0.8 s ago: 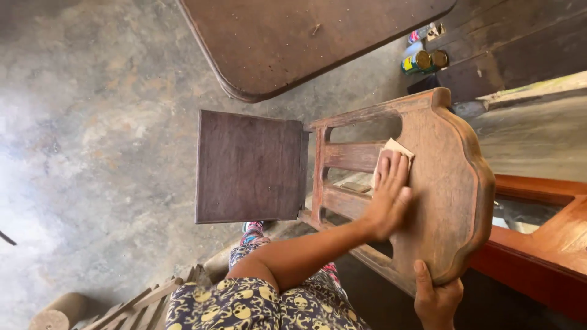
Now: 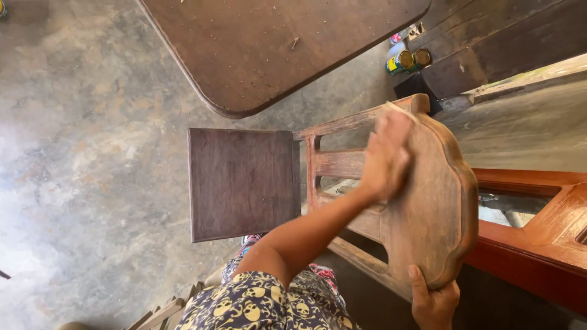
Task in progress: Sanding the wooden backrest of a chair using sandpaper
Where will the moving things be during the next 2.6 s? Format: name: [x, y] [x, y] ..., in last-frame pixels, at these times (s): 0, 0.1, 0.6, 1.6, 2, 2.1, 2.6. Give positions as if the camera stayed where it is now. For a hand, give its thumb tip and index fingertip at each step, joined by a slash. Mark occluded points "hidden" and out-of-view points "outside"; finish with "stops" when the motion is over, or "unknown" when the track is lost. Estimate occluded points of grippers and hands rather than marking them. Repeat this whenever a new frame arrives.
wooden chair with carved backrest: [338, 164] [333, 161] [340, 163] [344, 163] [353, 152] [355, 146] [353, 129]
folded piece of sandpaper: [393, 119] [374, 102] [416, 94] [402, 110] [301, 162] [266, 187] [256, 199]
left hand: [402, 147]/[406, 117] [385, 117]/[385, 94] [420, 118]/[434, 97] [412, 132]/[406, 102] [301, 181]/[296, 158] [272, 197]/[263, 178] [255, 214]/[251, 195]
right hand: [416, 272]/[426, 266] [415, 272]/[425, 266] [414, 274]/[425, 268] [418, 266]/[426, 261] [411, 240]/[426, 228] [419, 226]/[432, 213] [435, 169]/[458, 169]

